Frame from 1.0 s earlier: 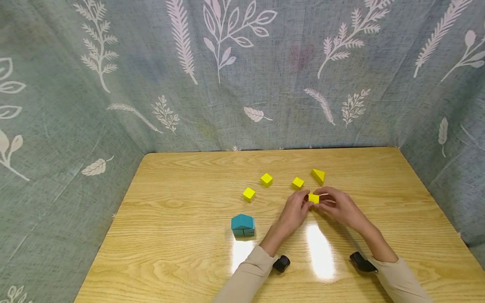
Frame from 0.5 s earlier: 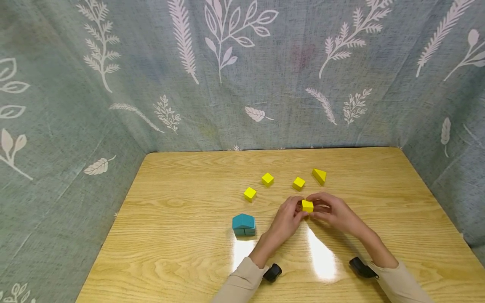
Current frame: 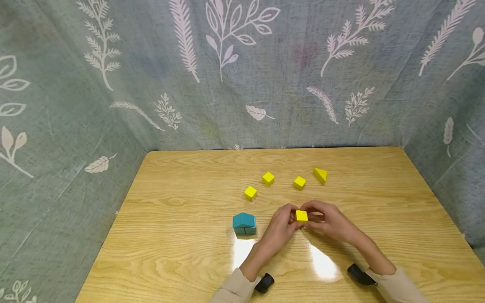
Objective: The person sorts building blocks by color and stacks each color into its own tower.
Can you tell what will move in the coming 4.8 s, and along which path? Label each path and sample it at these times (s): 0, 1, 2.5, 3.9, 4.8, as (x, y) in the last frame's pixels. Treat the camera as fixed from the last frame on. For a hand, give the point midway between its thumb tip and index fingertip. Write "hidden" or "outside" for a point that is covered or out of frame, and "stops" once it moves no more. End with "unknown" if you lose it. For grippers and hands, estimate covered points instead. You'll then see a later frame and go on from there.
yellow cube block: (299, 182) (299, 182) (299, 185) (307, 220) (307, 223)
right hand: (297, 219) (292, 224) (294, 186) (302, 223) (296, 212)

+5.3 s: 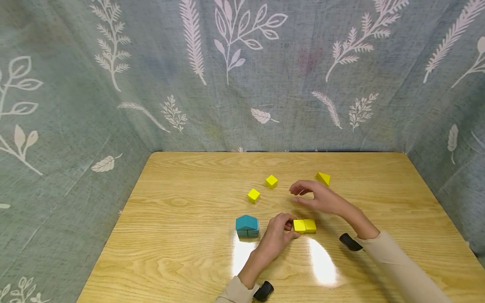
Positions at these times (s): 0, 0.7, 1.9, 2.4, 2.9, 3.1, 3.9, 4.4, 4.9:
yellow cube block: (254, 195) (254, 195) (255, 197) (263, 193) (276, 194) (281, 197) (300, 211) (302, 221) (301, 222)
right hand: (287, 197) (265, 187) (250, 199) (260, 196) (272, 195) (279, 198) (296, 213) (297, 225) (297, 226)

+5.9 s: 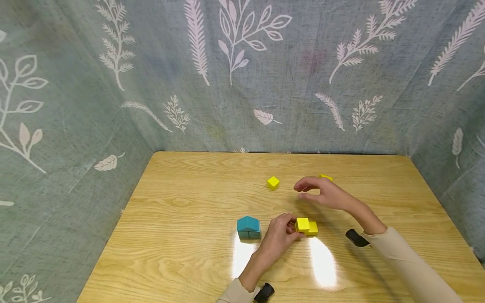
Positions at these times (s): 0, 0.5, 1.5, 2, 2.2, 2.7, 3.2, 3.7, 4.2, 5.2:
yellow cube block: (273, 183) (273, 183) (275, 184) (285, 187) (292, 190) (307, 197) (317, 210) (315, 224) stops
right hand: (293, 194) (278, 182) (267, 186) (278, 188) (284, 190) (301, 198) (311, 212) (307, 225) (307, 227) (320, 189)

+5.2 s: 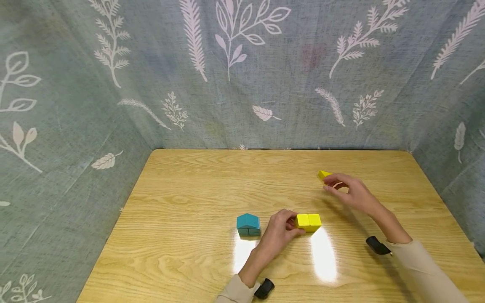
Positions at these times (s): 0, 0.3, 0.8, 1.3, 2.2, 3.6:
yellow triangular block: (324, 176) (325, 178) (325, 178) (321, 180) (327, 196) (307, 219)
right hand: (320, 186) (322, 176) (321, 176) (316, 181) (325, 198) (303, 223)

